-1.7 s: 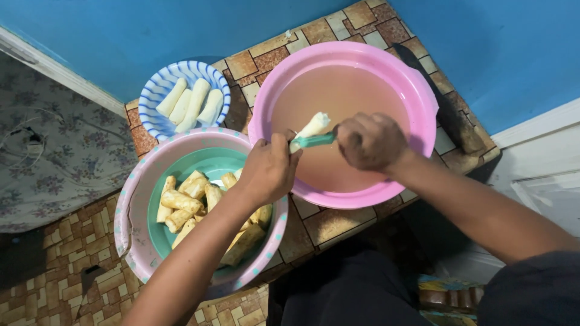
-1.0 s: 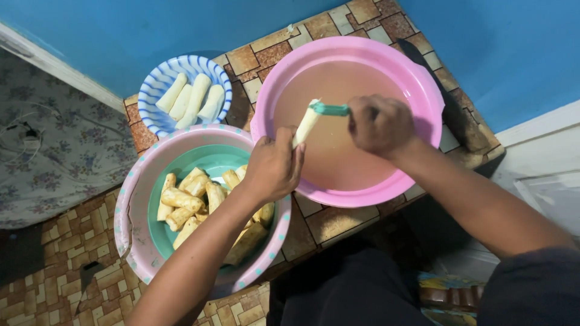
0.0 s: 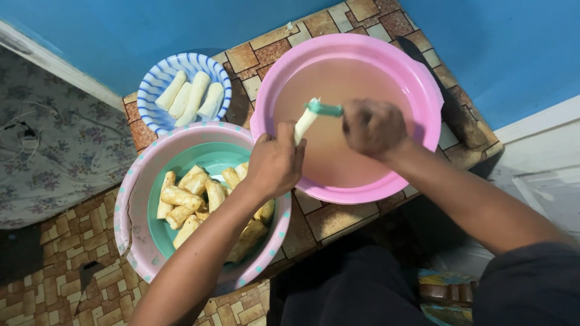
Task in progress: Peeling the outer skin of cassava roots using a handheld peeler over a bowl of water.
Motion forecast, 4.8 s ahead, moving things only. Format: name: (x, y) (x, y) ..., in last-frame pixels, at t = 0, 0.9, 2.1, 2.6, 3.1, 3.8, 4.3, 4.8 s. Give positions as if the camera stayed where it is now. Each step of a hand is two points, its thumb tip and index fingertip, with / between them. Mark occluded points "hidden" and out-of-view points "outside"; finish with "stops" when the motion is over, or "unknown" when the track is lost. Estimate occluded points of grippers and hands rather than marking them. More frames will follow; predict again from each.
green handheld peeler: (333, 110) (350, 88) (353, 92) (348, 102) (351, 98) (338, 114) (363, 70) (357, 82)
slender white cassava piece: (303, 125) (317, 137) (307, 128) (305, 133) (307, 132) (302, 121) (315, 140) (314, 132)
left hand: (306, 145)/(295, 140) (308, 149)/(306, 139) (303, 145)/(302, 140) (303, 153)/(300, 139) (303, 150)/(302, 139) (304, 139)/(297, 126) (298, 152)/(305, 138) (306, 144)/(304, 130)
right hand: (347, 112)/(350, 109) (366, 109)/(368, 99) (361, 111)/(365, 100) (356, 117)/(357, 104) (359, 114)/(361, 102) (349, 118)/(350, 112) (368, 91)/(374, 82) (366, 100)/(368, 89)

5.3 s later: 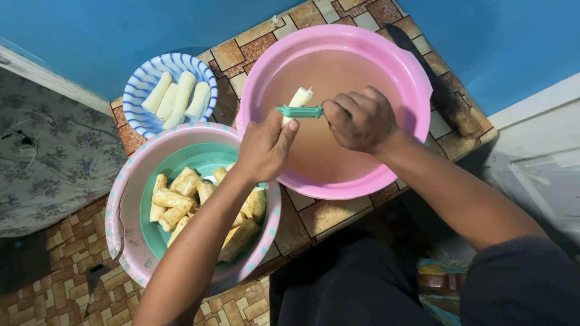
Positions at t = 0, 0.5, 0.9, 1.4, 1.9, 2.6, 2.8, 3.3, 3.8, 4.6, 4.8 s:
green handheld peeler: (309, 112) (307, 117) (310, 119) (309, 118) (305, 124) (332, 78) (307, 123) (303, 123) (303, 124) (337, 82) (343, 102)
slender white cassava piece: (294, 107) (293, 110) (291, 109) (295, 110) (295, 110) (297, 113) (296, 109) (295, 110) (295, 110) (307, 133) (307, 148)
left hand: (293, 123)/(288, 131) (295, 128)/(288, 126) (298, 129)/(290, 124) (301, 128)/(291, 124) (300, 131)/(289, 130) (301, 131)/(290, 127) (299, 130)/(288, 132) (302, 130)/(290, 124) (300, 131)/(290, 127) (305, 143)/(294, 140) (297, 153)/(297, 147)
right hand: (333, 109)/(328, 108) (325, 114)/(327, 114) (332, 115)/(332, 124) (330, 118)/(329, 117) (325, 124)/(327, 121) (349, 98)/(345, 86) (328, 125)/(329, 122) (324, 125)/(324, 119) (324, 127)/(331, 127) (353, 99)/(356, 90) (354, 108)/(363, 106)

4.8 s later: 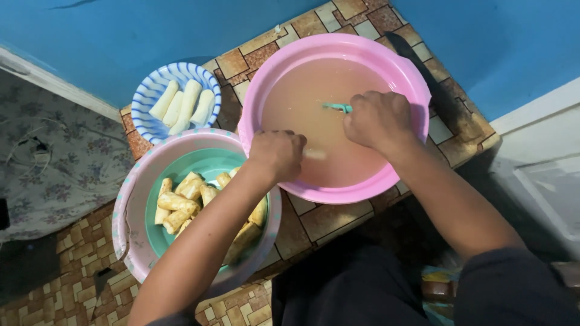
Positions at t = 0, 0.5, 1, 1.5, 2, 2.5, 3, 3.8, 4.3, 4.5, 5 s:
green handheld peeler: (343, 108) (344, 88) (331, 100) (312, 120) (322, 109) (326, 102) (318, 114) (340, 82) (339, 83) (310, 124) (312, 121)
slender white cassava piece: (307, 153) (294, 106) (285, 117) (296, 114) (301, 120) (297, 118) (299, 119) (299, 114) (298, 114) (300, 113) (298, 122)
left hand: (297, 158)/(298, 152) (289, 116)/(289, 117) (291, 117)/(282, 101) (293, 123)/(299, 106) (294, 128)/(305, 110) (290, 128)/(305, 112) (293, 131)/(311, 122) (301, 126)/(311, 118) (294, 130)/(308, 126) (292, 129)/(310, 131) (289, 125)/(312, 134)
right hand: (354, 114)/(362, 112) (359, 102)/(359, 94) (345, 107)/(342, 103) (333, 123)/(328, 118) (341, 118)/(339, 110) (343, 115)/(341, 105) (337, 123)/(339, 118) (351, 101)/(353, 93) (350, 103)/(350, 94) (331, 130)/(333, 124) (331, 129)/(333, 123)

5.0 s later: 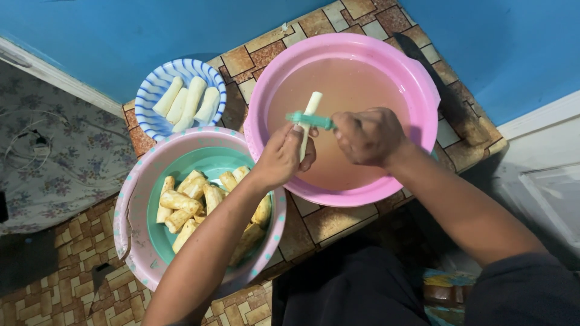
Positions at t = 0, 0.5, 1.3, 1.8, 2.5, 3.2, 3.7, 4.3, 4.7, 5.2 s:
green handheld peeler: (320, 122) (325, 112) (347, 84) (350, 97) (332, 103) (320, 110) (329, 101) (325, 101) (332, 91) (322, 105)
slender white cassava piece: (306, 123) (306, 123) (309, 121) (317, 146) (306, 105) (300, 113) (282, 115) (285, 118) (292, 121) (294, 120)
left hand: (297, 126)/(320, 136) (298, 129)/(317, 136) (306, 132)/(315, 131) (304, 159)/(308, 143) (299, 110)/(308, 114) (294, 113)/(310, 126) (295, 118)/(287, 107) (293, 116)/(291, 107) (298, 126)/(301, 120) (299, 126)/(303, 117)
right hand: (340, 131)/(341, 125) (340, 126)/(346, 121) (357, 102)/(361, 95) (363, 113)/(366, 104) (352, 119)/(352, 112) (345, 120)/(346, 112) (349, 117)/(351, 112) (343, 118)/(347, 112) (347, 114)/(349, 106) (342, 118)/(346, 114)

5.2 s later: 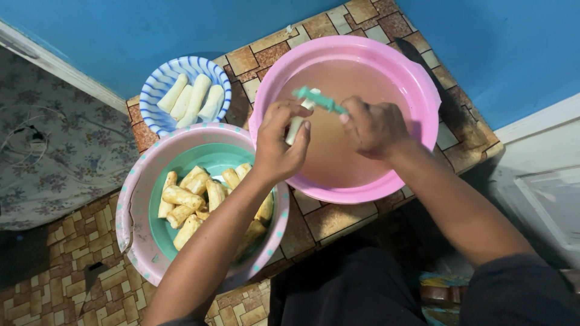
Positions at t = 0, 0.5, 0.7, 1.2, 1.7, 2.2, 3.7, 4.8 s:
green handheld peeler: (326, 103) (333, 91) (333, 93) (332, 94) (327, 104) (331, 92) (319, 114) (338, 88)
slender white cassava piece: (300, 116) (299, 114) (300, 115) (303, 116) (300, 113) (302, 113) (283, 109) (307, 107)
left hand: (304, 122)/(309, 113) (301, 123)/(307, 113) (303, 124)/(307, 114) (305, 126)/(309, 115) (299, 121)/(307, 111) (302, 122)/(309, 112) (290, 110)/(263, 93) (308, 125)/(311, 106)

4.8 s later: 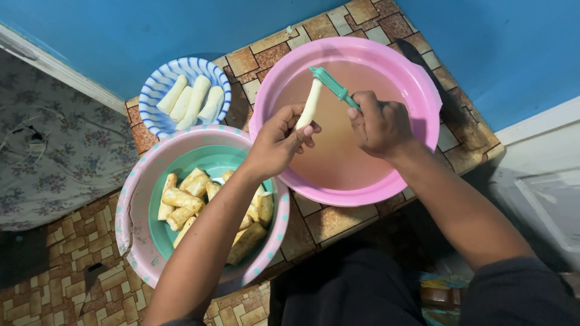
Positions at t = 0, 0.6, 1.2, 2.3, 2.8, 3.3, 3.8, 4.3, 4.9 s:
green handheld peeler: (339, 90) (354, 74) (315, 122) (357, 77) (344, 86) (353, 75) (355, 75) (362, 93) (336, 103)
slender white cassava piece: (308, 110) (303, 103) (305, 102) (321, 141) (307, 97) (314, 101) (312, 111) (322, 123) (285, 102)
left hand: (309, 128)/(312, 108) (299, 116)/(308, 107) (300, 122)/(313, 117) (306, 146)/(307, 145) (309, 105)/(310, 103) (310, 111)/(318, 109) (311, 132)/(309, 112) (321, 134)/(321, 123) (296, 102)/(291, 90)
right hand: (353, 110)/(356, 107) (367, 96)/(368, 93) (335, 130)/(340, 127) (367, 96)/(375, 91) (363, 104)/(364, 100) (369, 97)/(371, 89) (368, 95)/(374, 87) (370, 107)/(376, 95) (348, 119)/(351, 112)

